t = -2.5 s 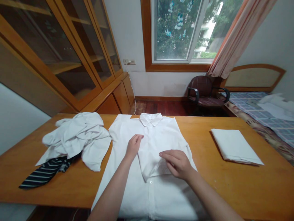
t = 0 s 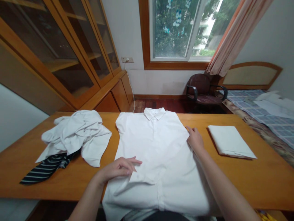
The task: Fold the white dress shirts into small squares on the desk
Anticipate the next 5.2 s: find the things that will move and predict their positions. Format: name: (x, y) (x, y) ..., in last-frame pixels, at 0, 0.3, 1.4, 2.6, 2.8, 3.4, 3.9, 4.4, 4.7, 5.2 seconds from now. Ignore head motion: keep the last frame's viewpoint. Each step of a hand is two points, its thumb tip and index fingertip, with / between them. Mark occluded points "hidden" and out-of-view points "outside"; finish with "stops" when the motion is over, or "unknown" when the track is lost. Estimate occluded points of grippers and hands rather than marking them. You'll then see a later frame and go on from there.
white long-sleeved dress shirt: (157, 153) (157, 153) (157, 152) (159, 152) (161, 150) stops
left hand: (131, 174)/(133, 179) (137, 156)/(139, 157) (148, 141)/(150, 134) (140, 141)/(143, 135) (143, 139)/(145, 133) (143, 137)/(146, 132) (144, 161)/(144, 162) (141, 166)/(141, 169) (142, 160)/(142, 163) (143, 154)/(141, 156)
right hand: (191, 135)/(187, 127) (192, 136)/(187, 128) (165, 145)/(163, 138) (173, 138)/(170, 132) (174, 134)/(172, 130) (153, 179)/(149, 173) (151, 167)/(151, 167) (153, 163)/(151, 161) (152, 166)/(149, 163) (146, 178)/(146, 174)

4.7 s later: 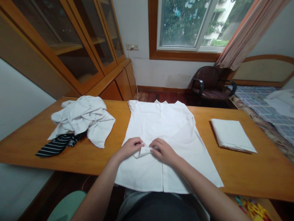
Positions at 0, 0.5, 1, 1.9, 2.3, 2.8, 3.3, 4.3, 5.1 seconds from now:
left hand: (144, 145)/(143, 148) (144, 140)/(143, 142) (144, 141)/(144, 142) (145, 146)/(144, 148) (147, 151)/(147, 149) (147, 147)/(146, 147) (147, 148)/(147, 149) (148, 150)/(148, 151) (148, 150)/(148, 148)
right hand: (152, 151)/(150, 148) (146, 160)/(147, 157) (147, 158)/(147, 158) (152, 151)/(150, 152) (153, 150)/(149, 151) (150, 148)/(151, 148) (150, 151)/(149, 150) (149, 151)/(150, 151) (150, 149)/(150, 148)

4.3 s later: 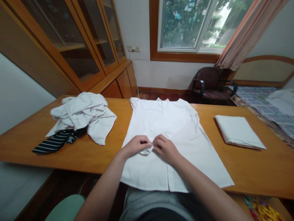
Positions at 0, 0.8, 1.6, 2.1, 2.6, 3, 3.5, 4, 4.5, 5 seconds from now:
left hand: (152, 146)/(151, 148) (151, 146)/(151, 145) (149, 145)/(150, 140) stops

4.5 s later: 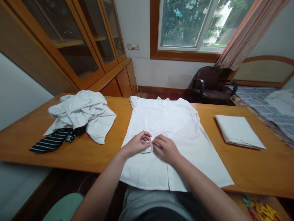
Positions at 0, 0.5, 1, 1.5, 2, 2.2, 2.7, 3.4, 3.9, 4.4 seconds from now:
right hand: (154, 145)/(152, 145) (152, 146)/(153, 143) (153, 144)/(154, 143) (155, 143)/(153, 143) (155, 143)/(153, 143) (154, 143)/(153, 143) (155, 142)/(153, 142) (156, 143)/(153, 141) (156, 143)/(154, 141) (158, 140)/(156, 139)

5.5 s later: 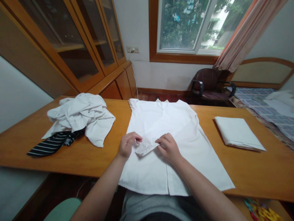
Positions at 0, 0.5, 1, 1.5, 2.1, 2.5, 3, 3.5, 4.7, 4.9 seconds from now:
white long-sleeved dress shirt: (165, 137) (165, 137) (164, 139) (163, 141) (162, 140) (159, 142) stops
left hand: (135, 135)/(141, 140) (147, 142)/(145, 129) (137, 148)/(138, 138) (129, 157)/(131, 143) (144, 125)/(144, 121) (136, 134)/(137, 127) (132, 143)/(133, 135) (151, 137)/(150, 127) (142, 139)/(144, 132) (147, 127)/(149, 122)
right hand: (159, 144)/(156, 143) (157, 149)/(155, 148) (181, 133)/(180, 124) (186, 141)/(185, 133) (186, 127)/(185, 123) (182, 133)/(182, 127) (189, 141)/(189, 135) (193, 127)/(189, 124) (173, 117)/(177, 111) (171, 118)/(173, 112)

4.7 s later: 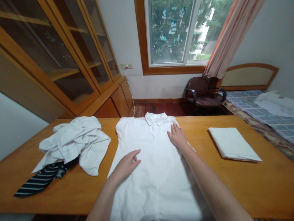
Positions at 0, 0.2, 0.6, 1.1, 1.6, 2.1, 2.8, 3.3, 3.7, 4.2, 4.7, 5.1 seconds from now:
left hand: (139, 161)/(141, 151) (144, 147)/(146, 140) (148, 137)/(147, 129) (148, 136)/(146, 129) (148, 137)/(145, 129) (148, 136)/(145, 129) (158, 144)/(158, 135) (157, 172)/(158, 157) (139, 179)/(138, 163) (148, 154)/(147, 143) (149, 156)/(148, 146) (150, 157)/(150, 147)
right hand: (169, 132)/(172, 125) (167, 133)/(168, 126) (166, 134)/(169, 126) (174, 128)/(176, 122) (171, 125)/(174, 120) (164, 142)/(165, 133) (179, 135)/(181, 128) (180, 135)/(183, 128) (181, 135)/(183, 127) (159, 149)/(160, 139) (175, 141)/(177, 134) (177, 142)/(179, 135)

